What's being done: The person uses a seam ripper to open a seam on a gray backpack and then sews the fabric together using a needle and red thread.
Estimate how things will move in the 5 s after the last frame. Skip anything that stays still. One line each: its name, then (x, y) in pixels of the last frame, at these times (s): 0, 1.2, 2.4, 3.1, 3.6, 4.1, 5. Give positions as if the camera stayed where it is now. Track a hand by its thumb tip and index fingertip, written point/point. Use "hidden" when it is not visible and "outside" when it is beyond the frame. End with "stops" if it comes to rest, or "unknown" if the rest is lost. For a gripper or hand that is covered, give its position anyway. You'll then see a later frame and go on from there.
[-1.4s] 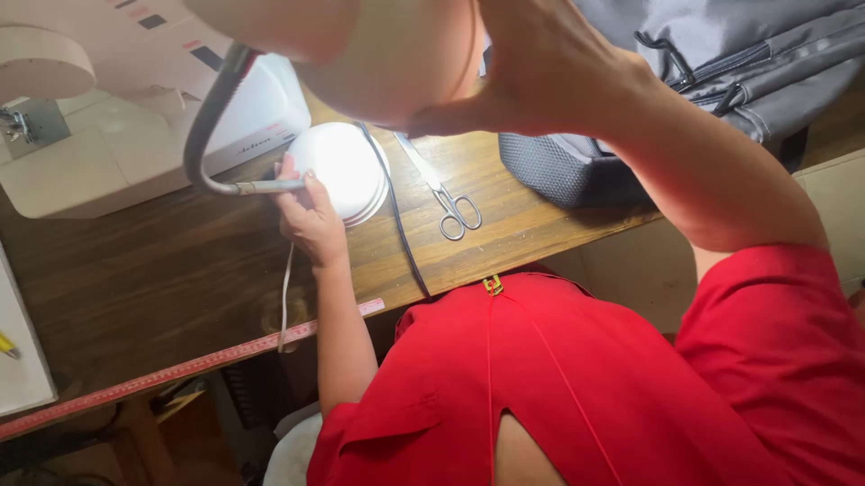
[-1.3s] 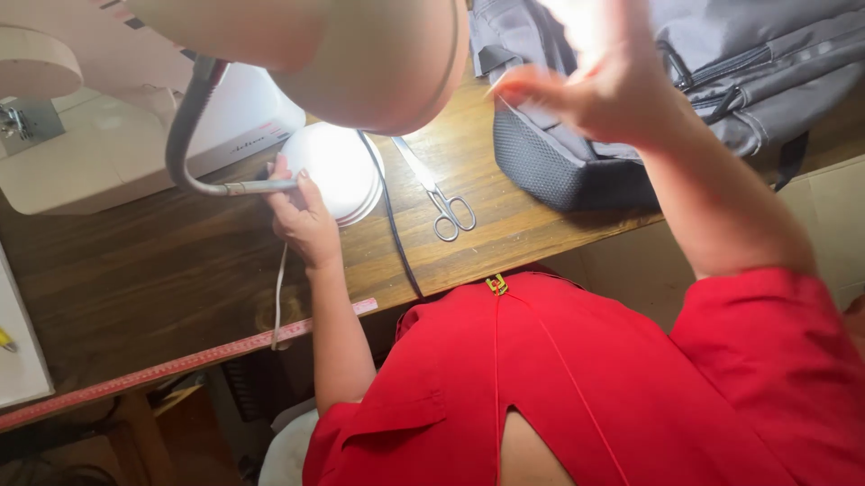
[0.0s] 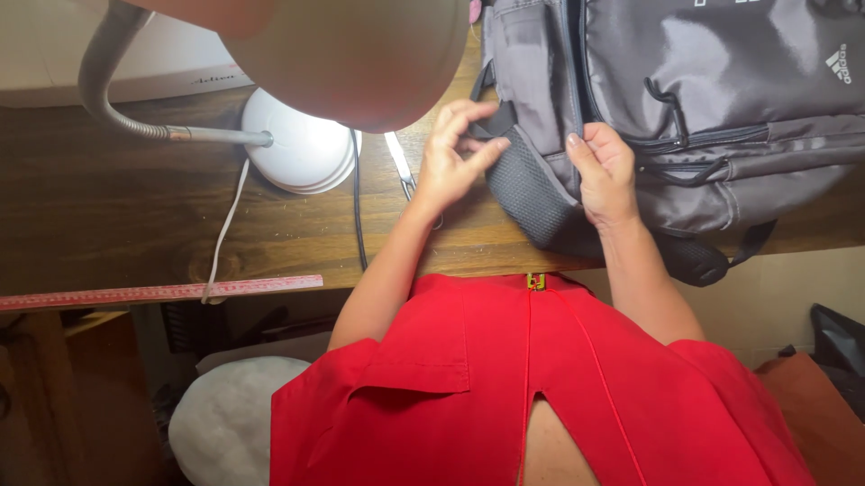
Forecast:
gray Adidas backpack: (683, 101) (676, 137) (738, 122) (738, 105) (766, 109) (770, 120) (742, 129)
black remote control: hidden hidden (549, 135) (476, 136) (429, 77) (429, 77) hidden
left hand: (505, 146)/(493, 106) (552, 207)/(543, 191) (550, 152)/(578, 164) (538, 191)/(535, 151) (507, 88)/(501, 58) (582, 139)/(570, 122) (547, 166)/(539, 171)
right hand: (570, 137)/(573, 141) (548, 277)/(549, 243) (735, 110)/(745, 133) (715, 114)/(725, 149) (673, 161)/(664, 157) (660, 172)/(621, 160) (587, 146)/(587, 126)

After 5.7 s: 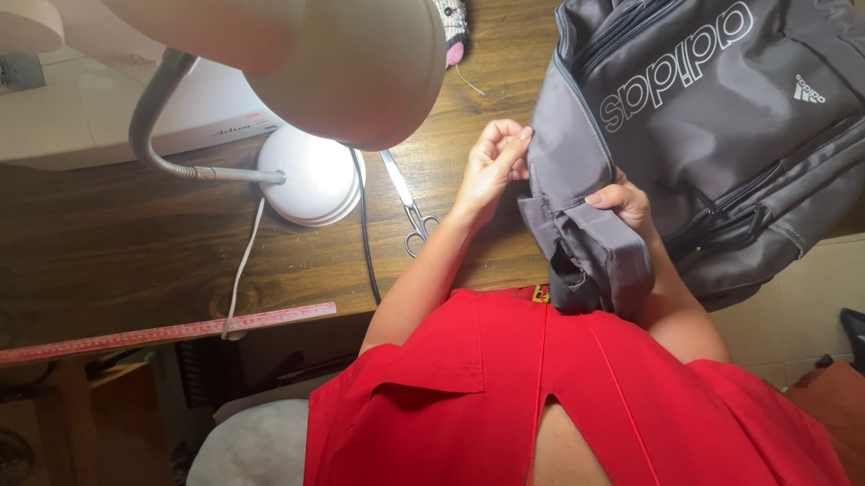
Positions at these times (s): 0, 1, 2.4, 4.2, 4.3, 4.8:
gray Adidas backpack: (696, 128) (686, 138) (679, 120) (640, 88) (634, 79) (619, 87)
left hand: (524, 133)/(522, 137) (560, 211)/(546, 211) (520, 144)/(518, 140) (497, 97)/(483, 115) (524, 126)/(526, 119) (635, 178)/(675, 170)
right hand: (588, 196)/(583, 169) (618, 142)/(592, 148) (635, 128)/(582, 116) (713, 52)/(746, 41) (685, 62)/(722, 62) (680, 131)/(685, 132)

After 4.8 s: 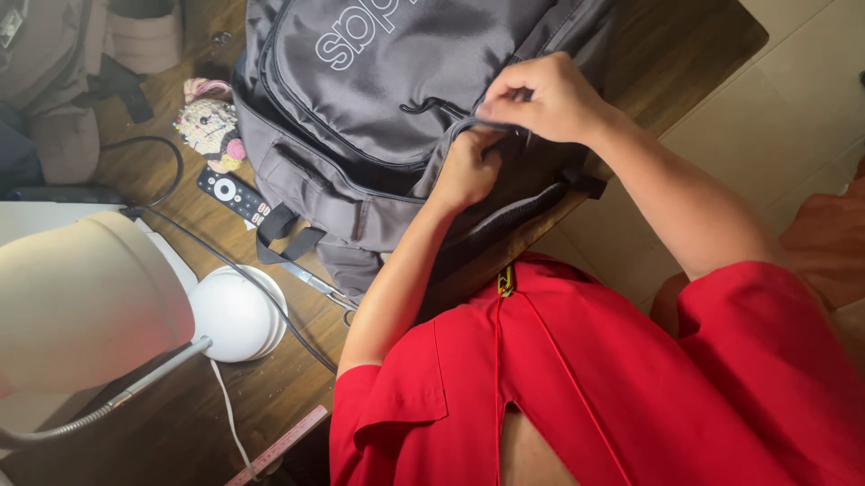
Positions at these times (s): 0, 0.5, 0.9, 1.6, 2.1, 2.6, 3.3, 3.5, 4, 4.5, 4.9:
gray Adidas backpack: (412, 101) (405, 110) (404, 112) (424, 110) (431, 105) (430, 118) (439, 145) (435, 144) (435, 145) (438, 144) (430, 153)
left hand: (491, 157)/(521, 128) (496, 161)/(482, 130) (493, 111)/(512, 132) (503, 149)/(512, 148) (463, 187)/(446, 192) (379, 196)/(369, 180) (412, 224)/(383, 199) (426, 222)/(394, 224) (441, 242)/(441, 216) (438, 233)/(434, 236) (436, 232)/(434, 226)
right hand: (480, 112)/(486, 108) (507, 140)/(534, 91) (534, 140)/(537, 136) (556, 167)/(593, 116) (544, 114)/(541, 106) (507, 185)/(502, 167) (492, 176)/(497, 173) (489, 186)/(495, 192) (440, 169)/(459, 180) (441, 163)/(457, 167) (428, 186)/(426, 167)

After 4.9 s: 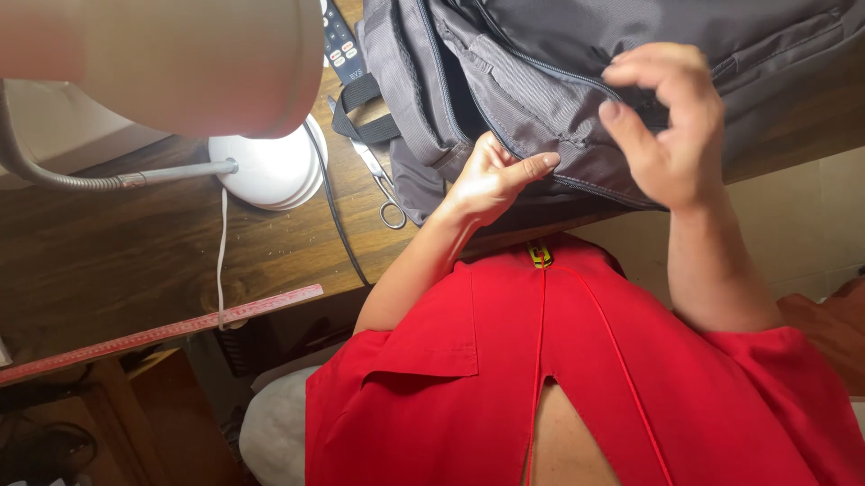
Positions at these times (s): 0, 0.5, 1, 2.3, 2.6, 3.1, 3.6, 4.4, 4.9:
gray Adidas backpack: (601, 68) (600, 68) (587, 80) (583, 82) (587, 77) (594, 81) (607, 73) (607, 67) (608, 64)
yellow thread snips: (539, 254) (539, 254) (587, 251) (560, 177) (615, 243) (599, 237) stops
left hand: (557, 159)/(555, 152) (556, 161)/(538, 170) (528, 164)/(507, 157) (527, 145)/(522, 154) (454, 196)/(451, 205) (524, 186)/(518, 149) (553, 176)/(549, 160) (556, 163)/(539, 187) (561, 158)/(568, 151)
right hand: (609, 99)/(615, 76) (622, 149)/(621, 168) (589, 272)/(600, 268) (567, 186)/(564, 158) (632, 243)/(624, 240) (516, 136)/(537, 138) (544, 128)/(554, 128) (548, 91)/(588, 90) (576, 139)/(576, 122)

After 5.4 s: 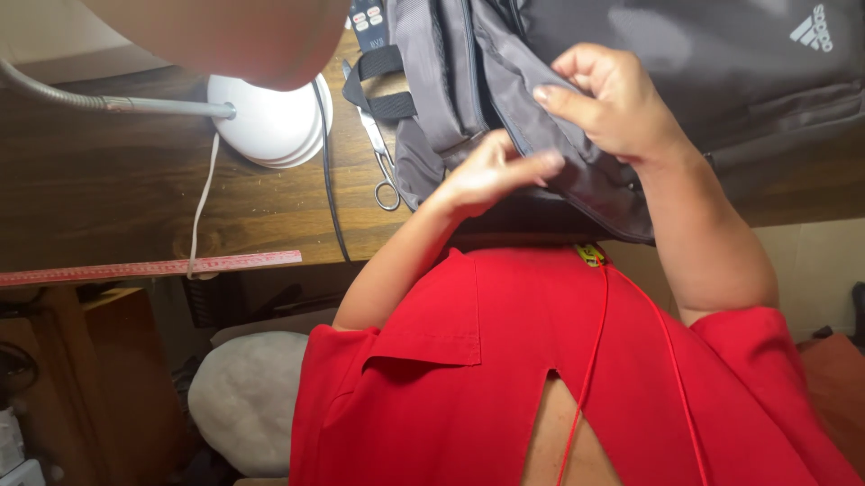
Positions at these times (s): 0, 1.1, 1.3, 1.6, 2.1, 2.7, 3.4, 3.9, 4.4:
gray Adidas backpack: (635, 81) (618, 79) (613, 81) (612, 79) (608, 78) (604, 78) (618, 78) (627, 99) (620, 97)
left hand: (557, 162)/(562, 157) (510, 70)/(512, 57) (515, 74)/(514, 66) (515, 79)/(515, 65) (499, 60)/(524, 56) (522, 88)/(525, 86) (520, 69)/(521, 16) (569, 60)/(548, 62) (499, 44)/(513, 31)
right hand: (538, 94)/(547, 90) (528, 65)/(543, 74) (526, 67)/(545, 73) (537, 73)/(536, 69) (532, 60)/(542, 53) (544, 57)/(554, 50) (538, 159)/(560, 96) (666, 130)/(662, 112) (627, 161)/(630, 145)

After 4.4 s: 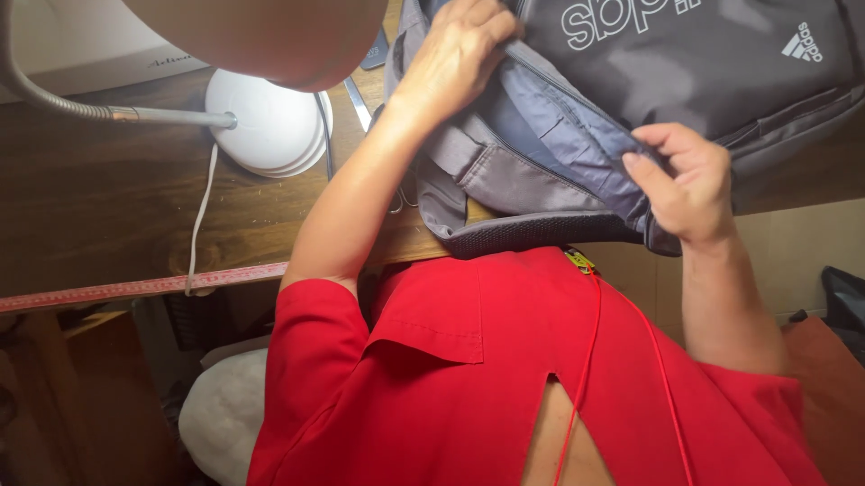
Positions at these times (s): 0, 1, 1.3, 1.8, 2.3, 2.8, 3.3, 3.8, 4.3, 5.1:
gray Adidas backpack: (622, 94) (614, 89) (619, 87) (626, 84) (563, 117) (556, 134) (577, 133) (586, 121) (589, 118) (576, 119)
yellow thread snips: (580, 261) (580, 261) (580, 261) (580, 261) (496, 325) (542, 253) (563, 166) (577, 158) (579, 151) (565, 163)
left hand: (501, 48)/(515, 35) (535, 136)/(506, 136) (525, 125)/(513, 126) (527, 127)/(507, 108) (519, 134)/(499, 99) (522, 152)/(503, 98) (515, 147)/(504, 95) (524, 152)/(507, 92) stops
right hand: (627, 156)/(628, 140) (558, 146)/(560, 128) (552, 133)/(538, 88) (558, 118)/(543, 97) (456, 274)/(457, 277) (520, 273)/(537, 240) (548, 170)/(549, 158) (565, 166)/(558, 161) (568, 159)/(565, 167) (548, 168)/(589, 191)

